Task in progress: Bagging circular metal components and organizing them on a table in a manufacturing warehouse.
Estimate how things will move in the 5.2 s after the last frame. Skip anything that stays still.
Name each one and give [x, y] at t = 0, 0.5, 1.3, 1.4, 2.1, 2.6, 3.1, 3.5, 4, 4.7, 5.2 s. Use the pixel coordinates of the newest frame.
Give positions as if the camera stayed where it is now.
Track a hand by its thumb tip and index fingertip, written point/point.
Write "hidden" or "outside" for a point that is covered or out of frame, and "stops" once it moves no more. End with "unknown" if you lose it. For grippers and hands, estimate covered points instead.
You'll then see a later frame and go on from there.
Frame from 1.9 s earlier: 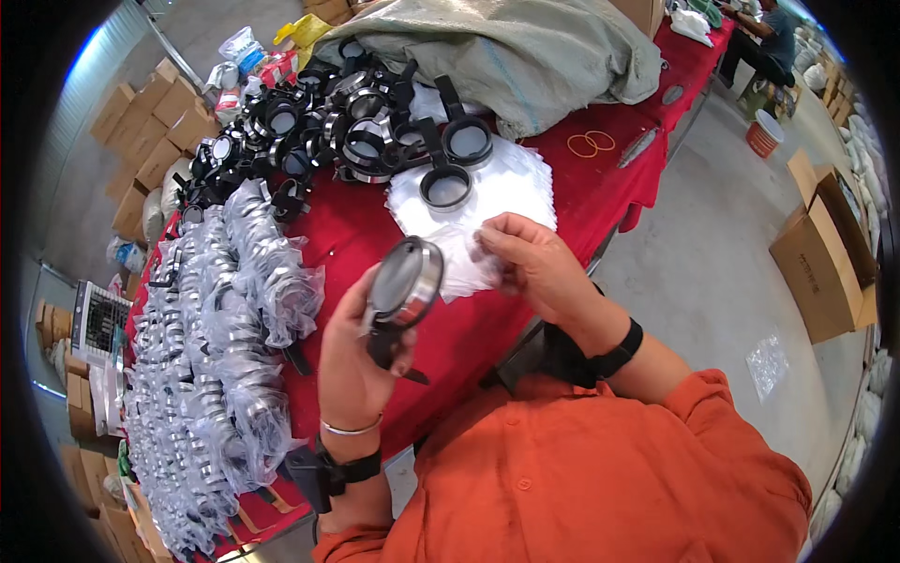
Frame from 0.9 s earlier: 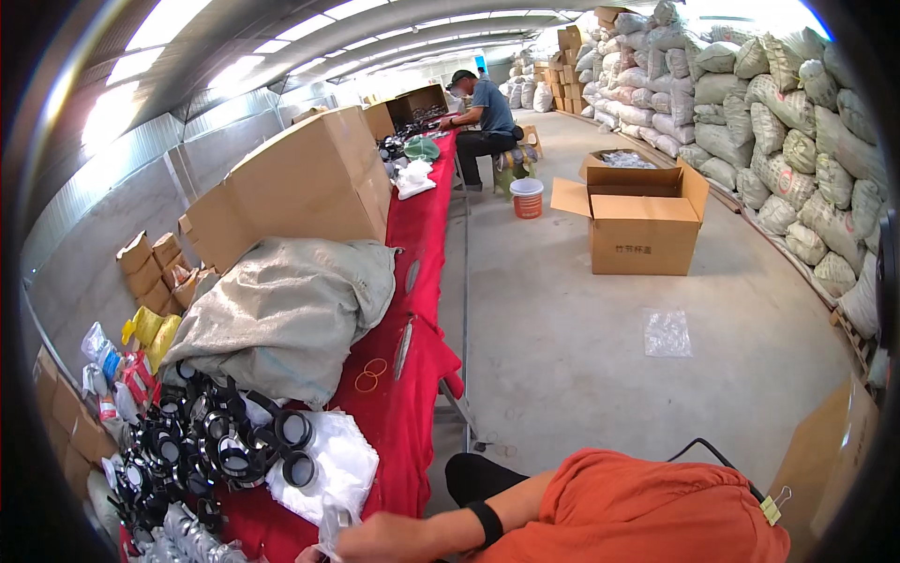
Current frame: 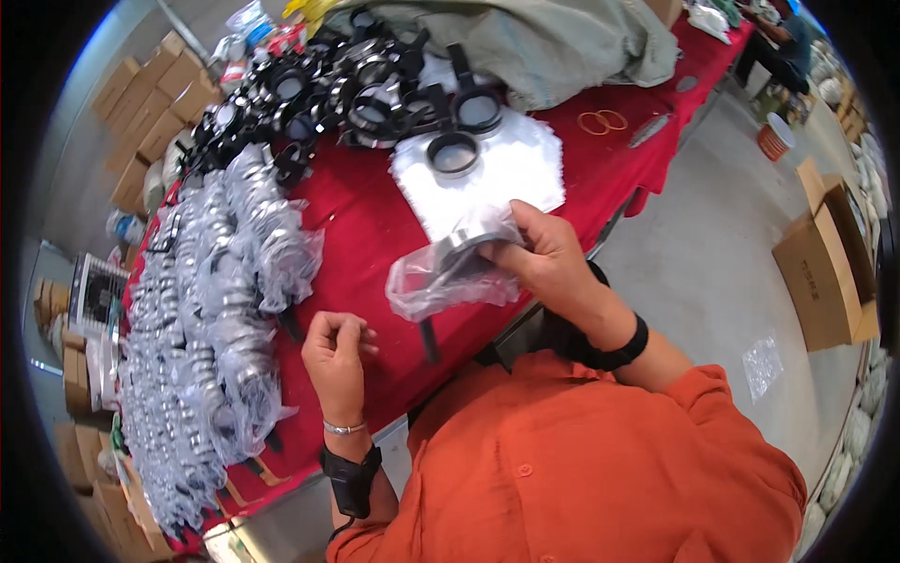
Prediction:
black and steel lid with handle: [471, 251] [409, 288] hidden hidden hidden [304, 288] stops
clear plastic bag: [447, 273] [415, 307] hidden hidden hidden [298, 300] stops
black and steel lid with handle: hidden hidden hidden hidden [365, 153] [379, 226] [394, 232] [422, 237] stops
clear plastic bag: hidden hidden hidden hidden hidden hidden [471, 214] [461, 263] [440, 342] [470, 331] [509, 293]
left hand: [357, 314]/[361, 318] [403, 326]/[394, 315] [283, 186]/[279, 161] [291, 172]/[288, 152] [329, 183]/[322, 173] [361, 266]/[343, 244] [385, 277]/[368, 256] [432, 249]/[446, 236] [417, 298]/[430, 279] [431, 327]/[441, 322] [462, 271]/[456, 287]
right hand: [483, 255]/[479, 243] [439, 300]/[427, 280] [434, 306]/[431, 299] [435, 305]/[431, 298] [485, 228]/[493, 195] [499, 220]/[504, 214] [473, 205]/[476, 198] [461, 298]/[451, 290] [468, 299]/[449, 277] [487, 313]/[485, 317] [526, 237]/[535, 247]

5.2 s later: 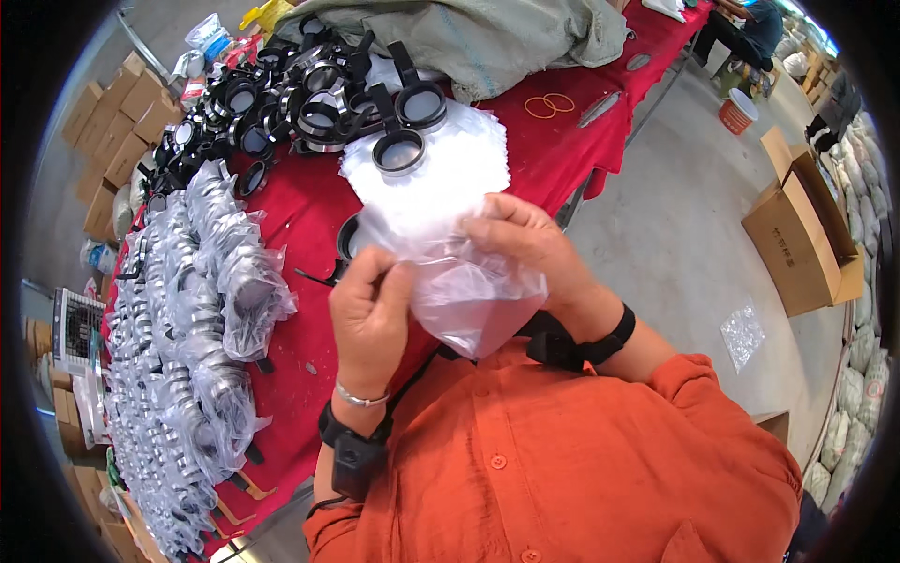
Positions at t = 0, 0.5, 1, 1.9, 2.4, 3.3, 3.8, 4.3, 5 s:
black and steel lid with handle: [352, 238] [352, 238] [352, 238] [352, 238] [364, 234] [350, 234] [444, 222] [414, 225] [415, 269]
clear plastic bag: [457, 281] [437, 300] [458, 290] [441, 296] [487, 262] [477, 222] [472, 237] [431, 259] [430, 312]
left hand: [408, 263]/[405, 280] [404, 275]/[399, 281] [408, 273]/[412, 300] [390, 303]/[384, 317] [357, 303]/[350, 271] [337, 309]/[340, 255] [415, 286]/[402, 241] [418, 268]/[394, 234] [376, 338]/[386, 344]
right hand: [468, 224]/[478, 233] [468, 262]/[462, 217] [459, 272]/[467, 275] [453, 288]/[431, 270] [486, 209]/[482, 215] [488, 168]/[486, 177] [484, 191]/[480, 194] [411, 361]/[423, 347] [446, 260]/[447, 255]

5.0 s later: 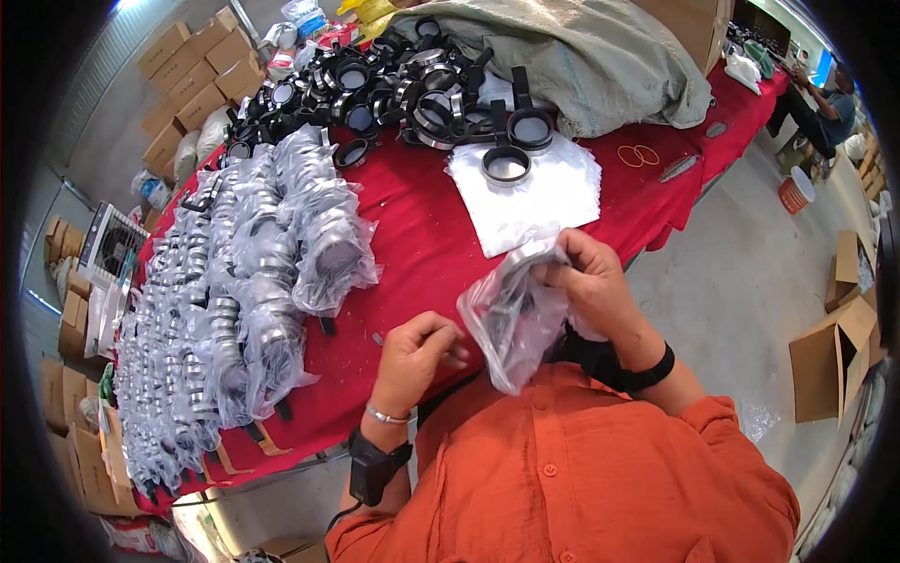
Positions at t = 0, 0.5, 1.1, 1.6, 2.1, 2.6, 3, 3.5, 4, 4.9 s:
black and steel lid with handle: [534, 263] [379, 290] [362, 210] hidden hidden hidden hidden hidden hidden [351, 260]
clear plastic bag: [515, 312] [379, 312] [359, 224] hidden hidden hidden hidden hidden hidden [345, 286]
black and steel lid with handle: [352, 152] [352, 152] hidden hidden [415, 193] [430, 190] stops
clear plastic bag: hidden hidden hidden hidden hidden [563, 265] [546, 267] [541, 265] [516, 269] [552, 270]
left hand: [456, 326]/[462, 335] [350, 308]/[338, 267] [347, 244]/[335, 205] [370, 153]/[359, 147] [403, 203]/[395, 200] [581, 272]/[572, 265] [524, 236]/[524, 241] [538, 261]/[503, 242] [482, 249]/[471, 258] [509, 257]/[496, 250]
right hand: [539, 270]/[542, 266] [483, 322]/[481, 292] [501, 298]/[497, 285] [551, 288]/[543, 289] [556, 279]/[545, 279] [578, 224]/[564, 215] [548, 256]/[545, 261] [536, 239]/[556, 263] [545, 274]/[553, 275] [602, 251]/[601, 258]

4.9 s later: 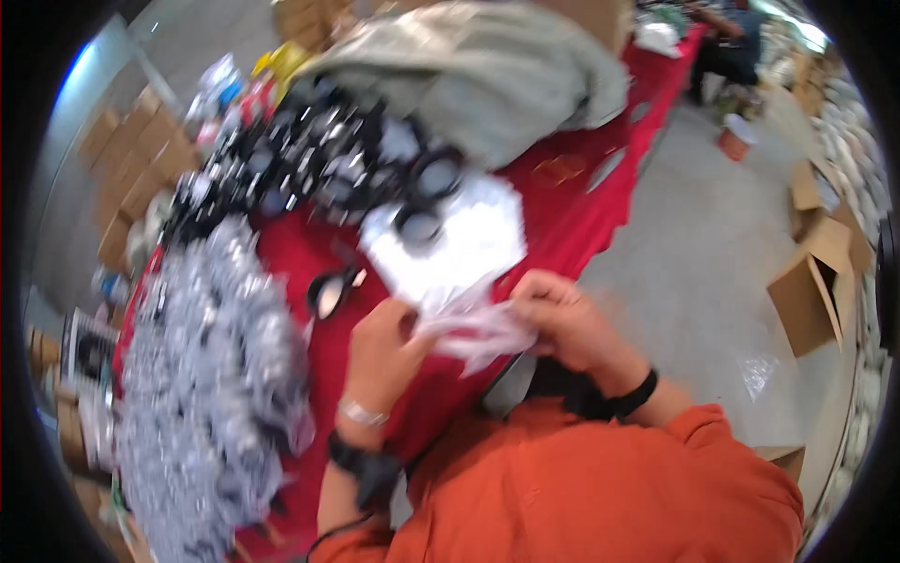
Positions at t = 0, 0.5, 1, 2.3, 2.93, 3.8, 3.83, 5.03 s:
black and steel lid with handle: [329, 296] [319, 280] [374, 371] [434, 324] [412, 317] [421, 369] [425, 378] [277, 387]
clear plastic bag: [471, 332] [540, 249] [495, 298] [475, 351] [417, 346] [397, 385] [394, 396] [272, 389]
left hand: [427, 328]/[413, 323] [308, 258]/[306, 257] [321, 384]/[324, 382] [437, 339]/[445, 327] [409, 335]/[397, 304] [425, 374]/[400, 342] [433, 377]/[411, 347] [301, 402]/[253, 362]
right hand: [515, 302]/[516, 309] [520, 291]/[523, 279] [493, 300]/[490, 293] [491, 324]/[483, 322] [468, 431]/[461, 423] [473, 340]/[466, 329] [469, 347]/[462, 335] [374, 373]/[342, 339]

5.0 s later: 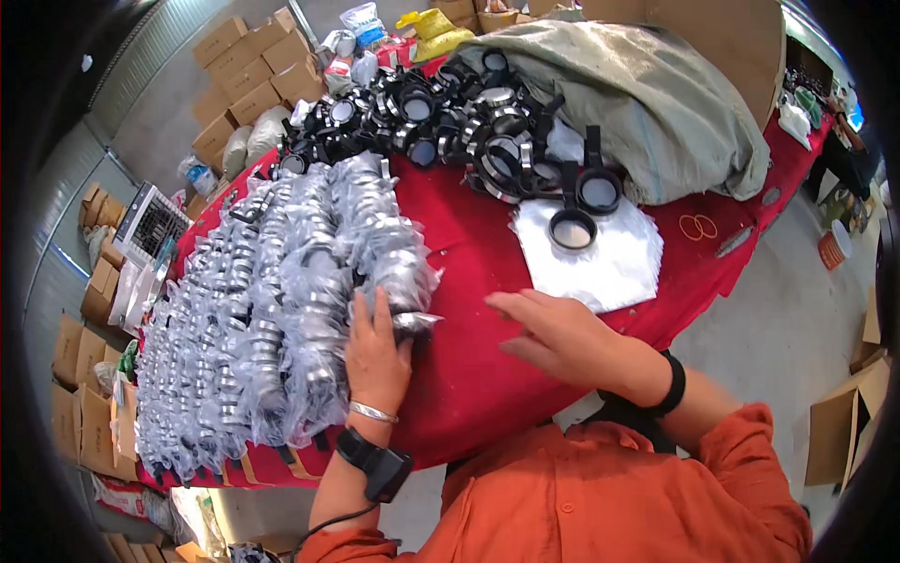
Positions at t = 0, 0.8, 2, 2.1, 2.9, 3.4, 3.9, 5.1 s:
black and steel lid with handle: [411, 324] [403, 304] hidden hidden [381, 268] [369, 268] [389, 263] [389, 263]
clear plastic bag: [413, 325] [406, 304] hidden hidden [379, 271] [367, 270] [384, 273] [384, 273]
left hand: [404, 343]/[378, 288] [403, 320]/[376, 282] [379, 268]/[357, 238] [376, 271]/[354, 242] [414, 312]/[394, 286] [403, 290]/[389, 270] [399, 398]/[377, 374] [496, 205]/[495, 196]
right hand: [510, 346]/[495, 304] [362, 246]/[373, 207] [367, 249]/[381, 219] [364, 252]/[379, 221] [344, 249]/[340, 226] [364, 252]/[355, 215] [454, 365]/[435, 343] [583, 280]/[587, 270]

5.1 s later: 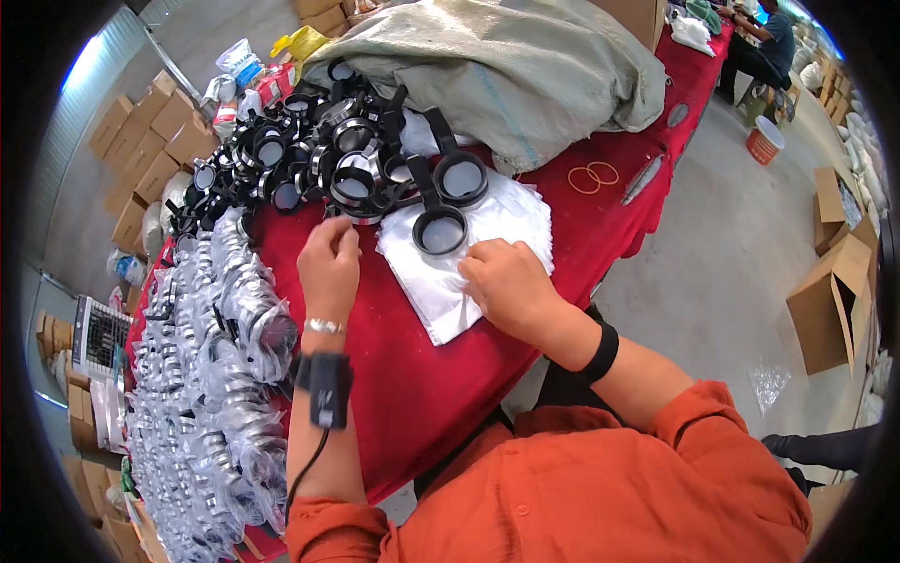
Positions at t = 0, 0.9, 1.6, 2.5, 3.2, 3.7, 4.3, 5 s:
black and steel lid with handle: [345, 211] [369, 304] [367, 315] [367, 315] [367, 315] [367, 315] [357, 306] [476, 412]
clear plastic bag: hidden [488, 327] [444, 355] [475, 362] [508, 385] [482, 377] [489, 352] [465, 352]
clear plastic bag: hidden hidden [485, 364] [572, 337] [552, 385] [537, 417] [562, 392] [543, 408]
left hand: [354, 237]/[352, 226] [373, 354]/[380, 334] [426, 349]/[433, 328] [456, 347]/[462, 366] [514, 385]/[499, 376] [471, 366]/[465, 371] [368, 351]/[368, 322] [421, 418]/[431, 387]
right hand: [467, 285]/[467, 273] [498, 320]/[497, 313] [519, 309]/[520, 273] [571, 295]/[573, 242] [497, 375]/[498, 376] [497, 367]/[481, 357] [524, 339]/[506, 313] [498, 352]/[472, 337]

